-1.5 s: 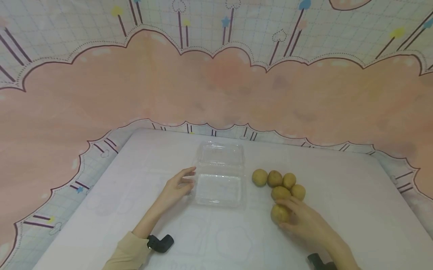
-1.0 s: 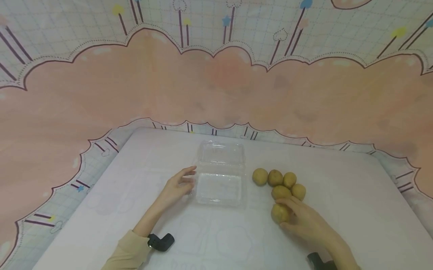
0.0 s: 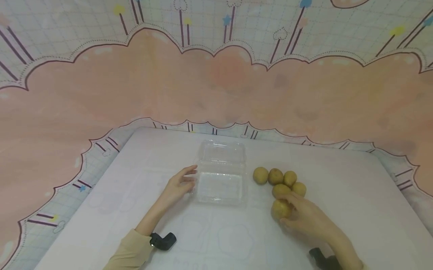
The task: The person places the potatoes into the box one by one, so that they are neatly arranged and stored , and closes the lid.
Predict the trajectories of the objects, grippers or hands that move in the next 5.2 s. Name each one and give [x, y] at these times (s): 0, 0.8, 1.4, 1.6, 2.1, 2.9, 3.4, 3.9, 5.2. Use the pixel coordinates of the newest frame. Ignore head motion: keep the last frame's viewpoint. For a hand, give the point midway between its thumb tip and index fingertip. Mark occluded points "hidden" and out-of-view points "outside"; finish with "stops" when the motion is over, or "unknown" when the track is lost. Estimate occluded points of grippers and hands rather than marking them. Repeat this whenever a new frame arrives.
round yellow potato: [281, 209] [276, 197] [266, 188] [262, 185] [250, 178] [223, 173] [212, 174] [208, 176] [206, 175]
right hand: [274, 208] [269, 198] [260, 190] [255, 187] [242, 179] [217, 173] [206, 173] [201, 174] [202, 174]

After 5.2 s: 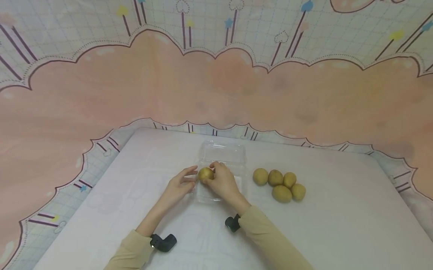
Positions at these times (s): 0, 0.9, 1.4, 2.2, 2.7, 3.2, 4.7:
right hand: [202, 175] [206, 175] [212, 176] [235, 183] [256, 186] [271, 187] [294, 188]

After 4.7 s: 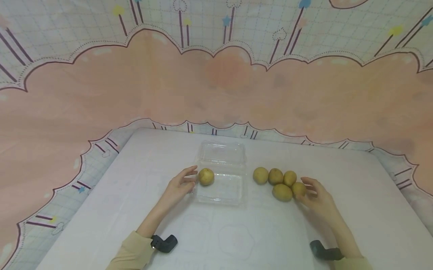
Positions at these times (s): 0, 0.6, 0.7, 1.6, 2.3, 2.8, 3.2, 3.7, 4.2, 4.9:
small oval yellow potato: [299, 191] [299, 190] [299, 190] [299, 189] [296, 182] [288, 178] [279, 175] [268, 173] [257, 172] [240, 173]
right hand: [294, 186] [293, 188] [293, 188] [294, 188] [291, 181] [282, 177] [274, 174] [263, 173] [252, 172] [235, 173]

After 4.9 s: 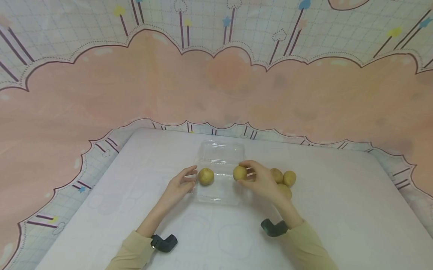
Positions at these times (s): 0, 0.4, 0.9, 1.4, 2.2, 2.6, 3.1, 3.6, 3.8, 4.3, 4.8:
small oval yellow potato: [240, 173] [231, 175] [223, 176] stops
right hand: [234, 173] [226, 174] [217, 177] [214, 176] [213, 178] [215, 176] [217, 177] [219, 177] [221, 178] [231, 182] [253, 184]

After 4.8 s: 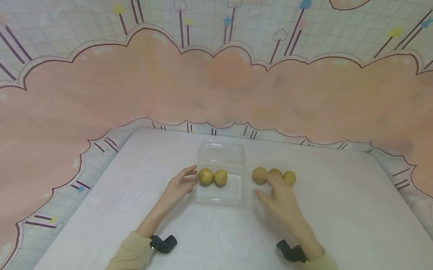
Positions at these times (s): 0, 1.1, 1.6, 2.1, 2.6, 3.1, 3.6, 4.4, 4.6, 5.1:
large oval yellow potato: [281, 192] [281, 192] [281, 192] [281, 192] [281, 193] [281, 193] [281, 191] [271, 184] [267, 181] [257, 177]
right hand: [253, 184] [277, 186] [278, 188] [277, 191] [277, 192] [277, 193] [277, 190] [266, 183] [262, 182] [252, 177]

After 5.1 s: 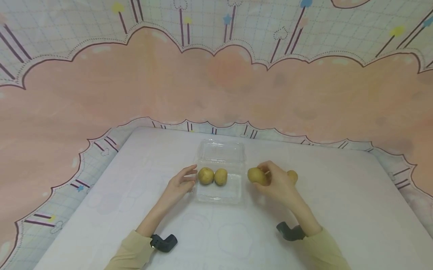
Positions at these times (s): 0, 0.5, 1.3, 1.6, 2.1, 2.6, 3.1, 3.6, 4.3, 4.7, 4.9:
large oval yellow potato: [257, 176] [247, 175] [236, 175] [235, 176] [227, 191] [226, 191] [230, 186] [233, 180] stops
right hand: [253, 176] [242, 176] [231, 175] [229, 176] [227, 180] [219, 190] [223, 186] [229, 178] [231, 180] [238, 180] [243, 178]

